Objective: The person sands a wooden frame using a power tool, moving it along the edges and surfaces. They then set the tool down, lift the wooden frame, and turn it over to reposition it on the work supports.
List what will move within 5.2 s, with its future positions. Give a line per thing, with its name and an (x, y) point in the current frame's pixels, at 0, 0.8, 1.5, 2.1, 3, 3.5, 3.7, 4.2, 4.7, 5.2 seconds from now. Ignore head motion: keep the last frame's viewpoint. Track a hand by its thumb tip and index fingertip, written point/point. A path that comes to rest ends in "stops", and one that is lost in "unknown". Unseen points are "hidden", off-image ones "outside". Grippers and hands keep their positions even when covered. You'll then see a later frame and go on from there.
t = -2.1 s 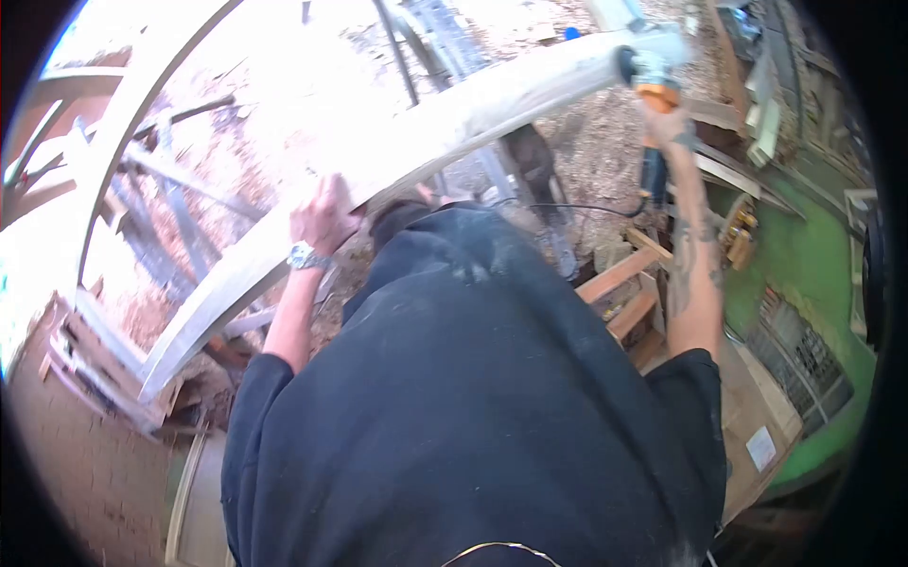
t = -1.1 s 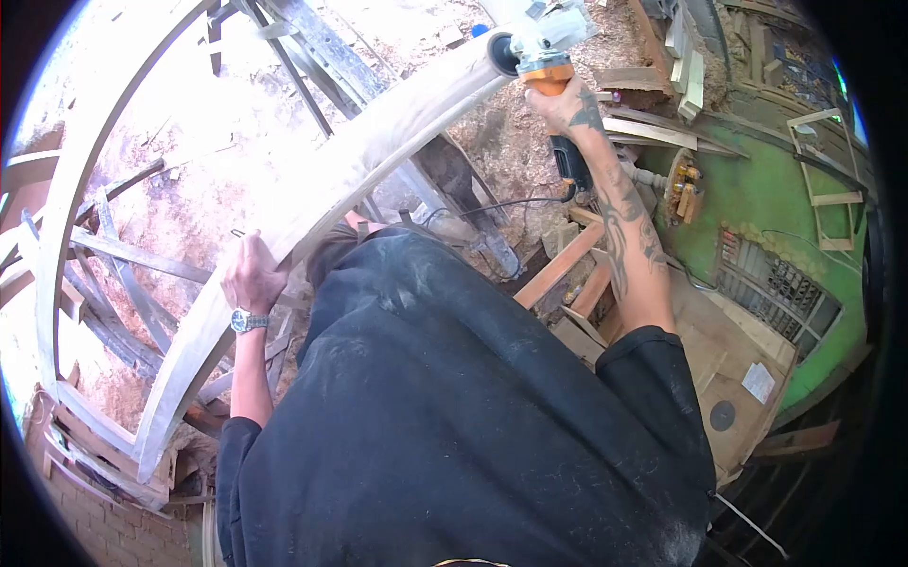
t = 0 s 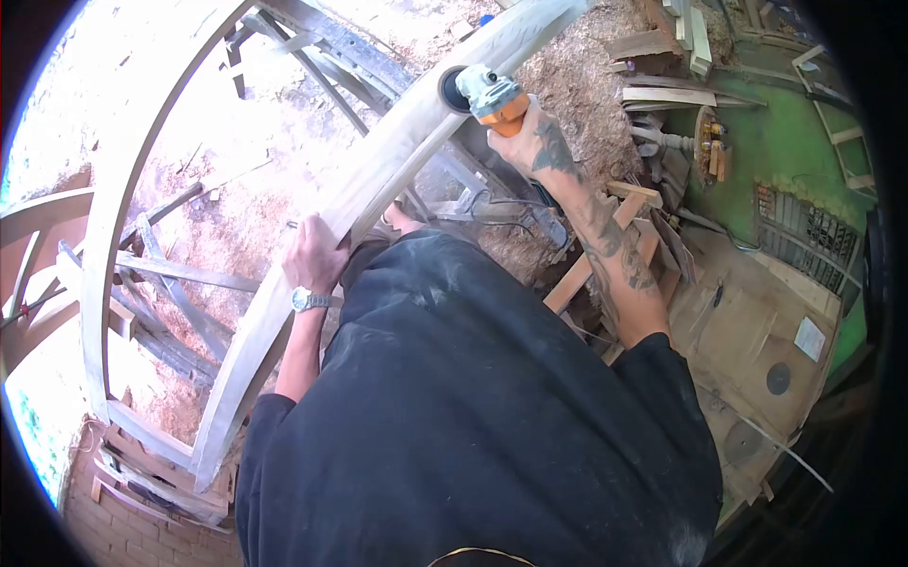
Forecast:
orange and black angle grinder with sanding disc: (506, 119) (483, 121) (473, 142) (491, 137) (525, 88) (500, 104) (544, 66) (598, 25) (573, 43) (608, 16)
left hand: (347, 233)/(319, 221) (346, 235)/(317, 219) (343, 234)/(317, 224) (345, 232)/(319, 224) (342, 236)/(319, 225) (410, 161)/(378, 151) (411, 159)/(378, 148) (403, 162)/(380, 139) (407, 158)/(384, 133) (407, 156)/(385, 127)
right hand: (490, 129)/(515, 102) (463, 130)/(494, 105) (454, 159)/(485, 128) (471, 149)/(499, 125) (495, 90)/(518, 83) (488, 120)/(509, 92) (526, 72)/(543, 56) (577, 21)/(597, 25) (562, 43)/(575, 34) (590, 12)/(605, 14)

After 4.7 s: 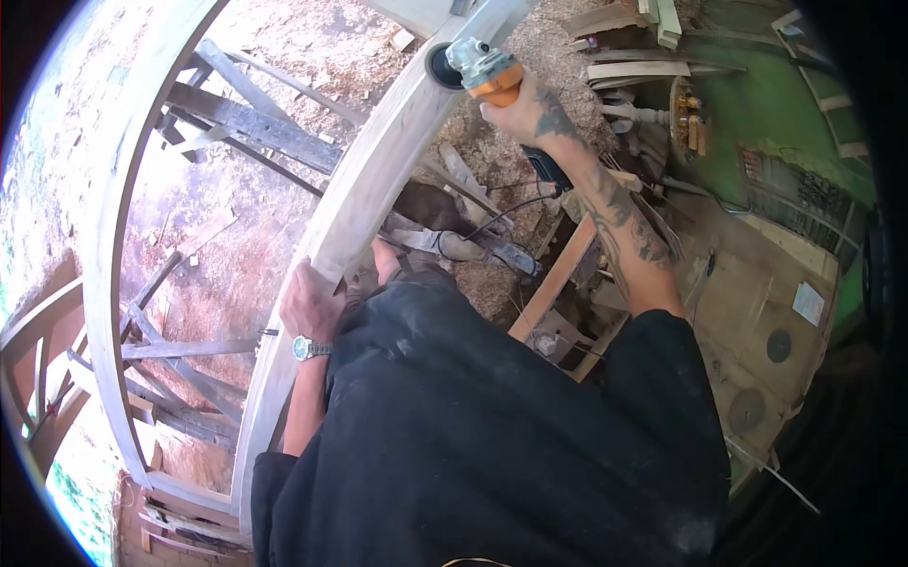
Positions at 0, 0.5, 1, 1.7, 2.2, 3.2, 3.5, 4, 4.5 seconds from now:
orange and black angle grinder with sanding disc: (502, 92) (552, 22) (555, 16) (533, 68) (554, 26) (404, 223) (478, 133) (545, 45) (550, 19)
left hand: (339, 278)/(310, 261) (339, 277)/(309, 256) (338, 278)/(304, 257) (335, 278)/(308, 259) (339, 282)/(309, 264) (327, 290)/(311, 285) (333, 282)/(310, 283) (332, 283)/(306, 267) (334, 280)/(307, 263)
right hand: (486, 99)/(504, 76) (528, 23)/(548, 19) (530, 12)/(555, 13) (512, 73)/(530, 57) (532, 20)/(557, 18) (399, 251)/(415, 200) (450, 151)/(475, 119) (520, 49)/(548, 42) (526, 17)/(552, 14)

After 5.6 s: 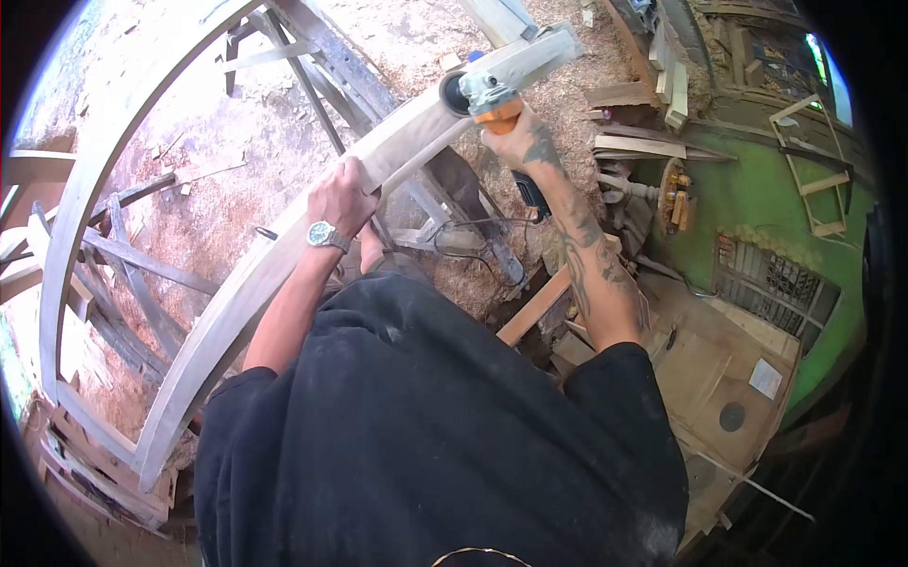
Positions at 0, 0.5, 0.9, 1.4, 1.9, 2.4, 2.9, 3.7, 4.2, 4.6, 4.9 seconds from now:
orange and black angle grinder with sanding disc: (502, 122) (567, 79) (595, 68) (577, 80) (426, 165) (496, 143) (463, 163) (547, 98) (579, 125) (484, 243) (390, 266)
left hand: (372, 187)/(355, 176) (376, 181)/(358, 162) (374, 181)/(358, 155) (373, 181)/(356, 162) (325, 230)/(305, 224) (263, 299)/(241, 291) (265, 297)/(241, 288) (264, 298)/(242, 281) (268, 297)/(247, 276) (295, 242)/(285, 244) (208, 333)/(213, 339)
right hand: (486, 130)/(506, 111) (548, 77)/(570, 77) (581, 60)/(598, 69) (557, 75)/(567, 77) (407, 185)/(429, 149) (466, 150)/(490, 140) (436, 175)/(459, 150) (523, 96)/(549, 96) (570, 105)/(569, 112) (487, 215)/(482, 218) (366, 276)/(390, 252)

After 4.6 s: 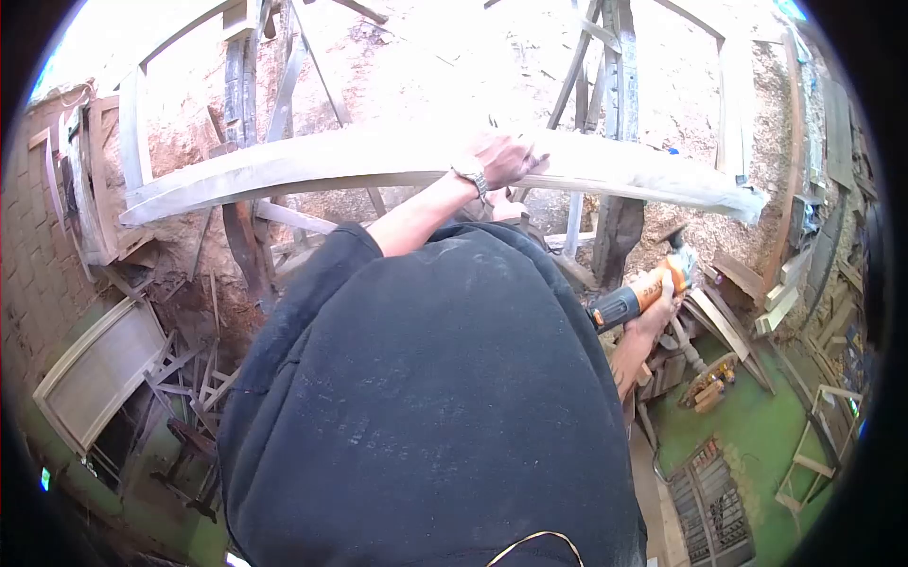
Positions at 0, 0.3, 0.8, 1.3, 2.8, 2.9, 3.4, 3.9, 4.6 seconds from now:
orange and black angle grinder with sanding disc: (648, 286) (599, 242) (404, 198) (580, 215) (250, 209) (227, 207) (262, 214) (195, 222) (131, 235)
left hand: (540, 157)/(519, 149) (367, 145)/(358, 155) (275, 150)/(275, 150) (274, 150)/(274, 152) (134, 202)/(127, 198) (117, 216)/(109, 216) (124, 206)/(137, 194) (126, 204)/(135, 190) (140, 216)/(142, 203)
right hand: (669, 270)/(659, 269) (579, 232)/(603, 233) (400, 216)/(429, 195) (559, 199)/(586, 196) (234, 214)/(255, 204) (215, 216)/(235, 204) (246, 220)/(270, 208) (184, 231)/(202, 218) (129, 248)/(132, 226)

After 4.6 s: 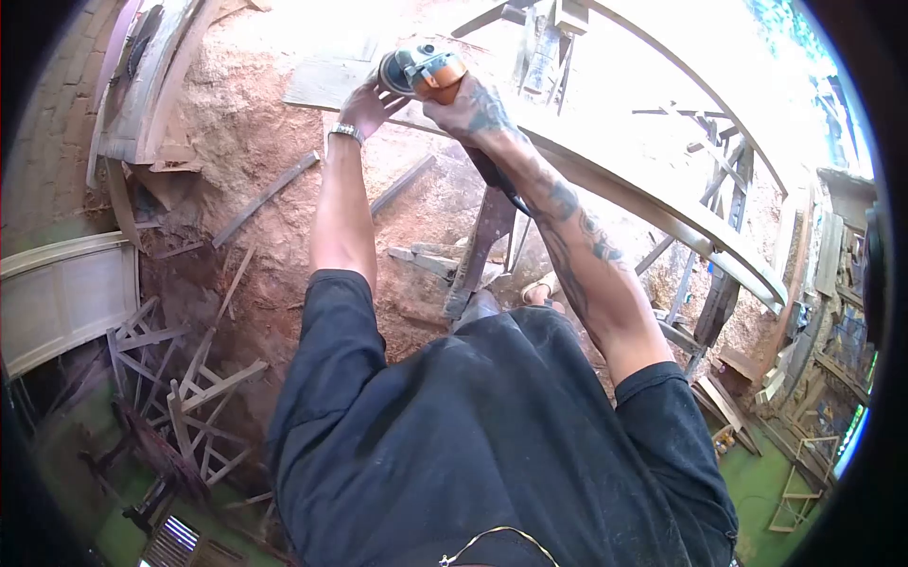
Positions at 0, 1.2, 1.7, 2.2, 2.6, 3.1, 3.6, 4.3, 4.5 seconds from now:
orange and black angle grinder with sanding disc: (448, 88) (557, 147) (642, 197) (568, 163) (630, 207) (647, 212) (530, 146) (567, 176) (597, 188)
left hand: (384, 87)/(395, 75) (376, 80)/(387, 74) (370, 64)/(391, 59) stops
right hand: (430, 101)/(446, 80) (540, 148)/(549, 145) (629, 187)/(648, 187) (561, 172)/(574, 174) (620, 203)/(640, 203) (635, 200)/(654, 203) (517, 149)/(528, 146) (556, 183)/(579, 178) (586, 189)/(605, 187)

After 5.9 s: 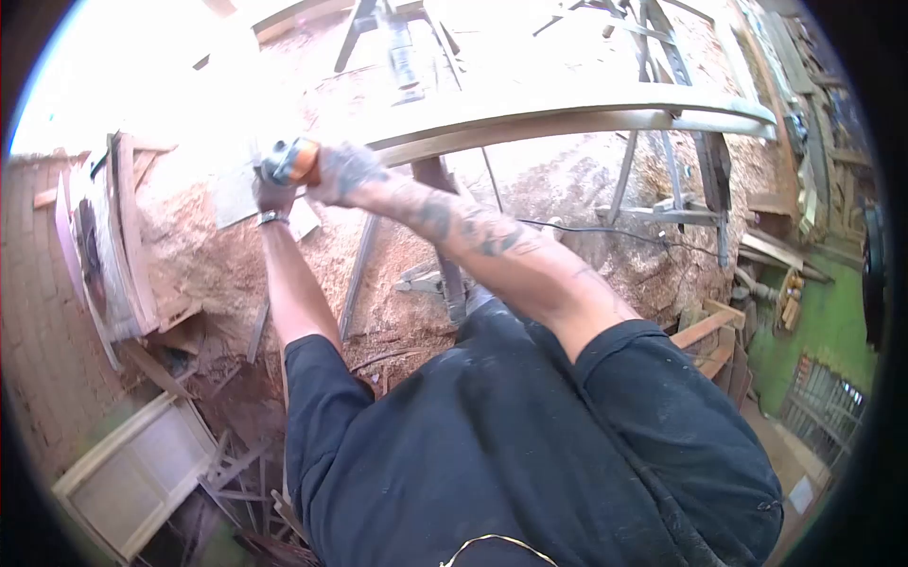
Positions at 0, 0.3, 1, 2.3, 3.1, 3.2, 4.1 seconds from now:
orange and black angle grinder with sanding disc: (306, 164) (395, 137) (617, 109) (366, 143) (664, 105) (681, 107) (677, 335)
left hand: (288, 161)/(279, 149) (255, 170)/(272, 154) (253, 173)/(264, 156) (263, 165)/(277, 149) (247, 178)/(260, 163) (255, 186)/(268, 177) (659, 347)/(679, 351)
right hand: (312, 182)/(315, 164) (393, 156)/(404, 142) (602, 106)/(623, 101) (348, 160)/(357, 131) (655, 105)/(665, 108) (671, 102)/(679, 108) (681, 343)/(673, 336)

